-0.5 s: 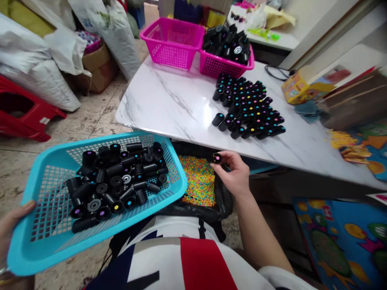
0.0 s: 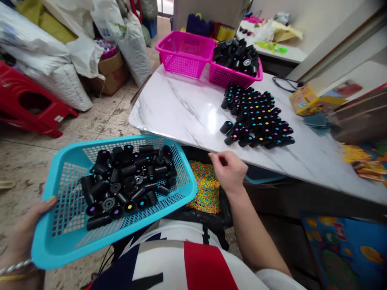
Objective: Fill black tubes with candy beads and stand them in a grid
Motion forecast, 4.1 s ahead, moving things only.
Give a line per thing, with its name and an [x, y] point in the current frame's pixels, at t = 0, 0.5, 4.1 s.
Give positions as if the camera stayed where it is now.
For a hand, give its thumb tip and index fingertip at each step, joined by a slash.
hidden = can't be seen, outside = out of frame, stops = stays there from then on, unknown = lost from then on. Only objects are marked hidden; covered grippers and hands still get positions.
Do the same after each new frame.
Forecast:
left hand: [67, 212]/[75, 193] [71, 205]/[74, 193] [74, 202]/[71, 192]
right hand: [211, 154]/[211, 158] [182, 190]/[173, 185] [172, 191]/[173, 187]

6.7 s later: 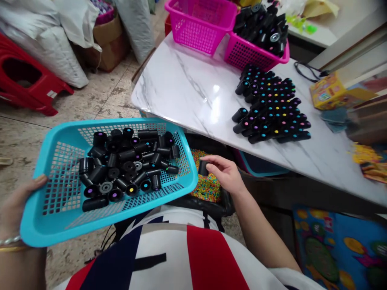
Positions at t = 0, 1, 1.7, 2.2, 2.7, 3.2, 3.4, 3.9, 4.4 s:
blue plastic basket of black tubes: [115, 176] hidden hidden [156, 57] [158, 59] stops
black tube: [203, 168] [196, 171] [209, 177] [233, 166] [217, 173] [218, 173] [222, 172] [261, 145] [252, 144]
right hand: [205, 164]/[200, 159] [200, 174]/[195, 169] [211, 182]/[209, 173] [233, 171]/[234, 162] [223, 177]/[216, 169] [223, 178]/[218, 170] [225, 176]/[226, 168] [259, 150]/[270, 145] [247, 144]/[258, 138]

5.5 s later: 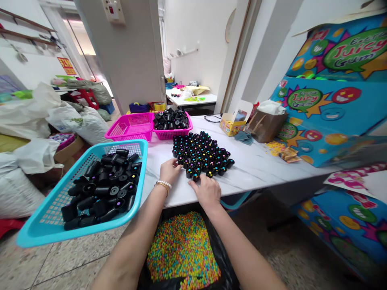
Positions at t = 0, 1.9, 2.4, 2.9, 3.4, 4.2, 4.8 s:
black-lined bin of candy beads: [183, 251] [183, 251] [180, 258] [162, 266] [133, 281] [151, 278] outside
left hand: [183, 163]/[179, 161] [176, 244]/[183, 225] outside outside/[113, 276] outside outside [98, 286]/[70, 276]
right hand: [191, 181]/[199, 181] [223, 215]/[220, 212] [210, 229]/[212, 224] [202, 244]/[200, 234] [174, 233]/[174, 216] [186, 239]/[183, 241] [184, 247]/[184, 250]

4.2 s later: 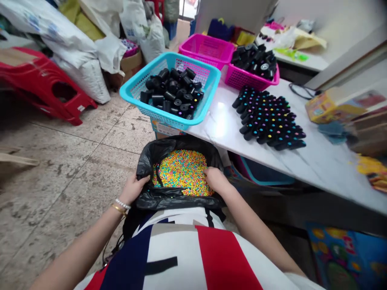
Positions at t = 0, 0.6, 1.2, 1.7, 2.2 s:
blue plastic basket of black tubes: [172, 90] [172, 90] [173, 99] [121, 174] [112, 191]
left hand: [151, 175]/[150, 174] [154, 154]/[137, 140] [143, 103]/[150, 107] [50, 190]/[65, 184] [55, 209]/[65, 199]
right hand: [207, 174]/[203, 174] [204, 176]/[202, 179] [207, 179]/[203, 178] [173, 140]/[171, 137] [133, 162]/[130, 162]

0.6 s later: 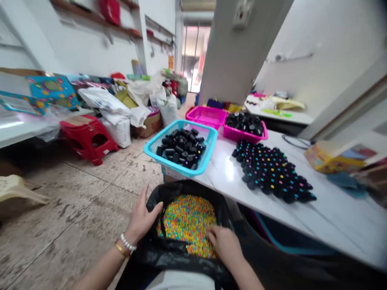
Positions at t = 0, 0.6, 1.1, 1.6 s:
blue plastic basket of black tubes: [183, 147] [180, 151] [127, 220] [115, 240]
left hand: [160, 200]/[147, 185] [157, 155]/[162, 157] [66, 233]/[78, 227] [62, 257]/[71, 245]
right hand: [211, 230]/[209, 234] [213, 233]/[209, 232] [178, 189]/[176, 185] [140, 207]/[137, 207]

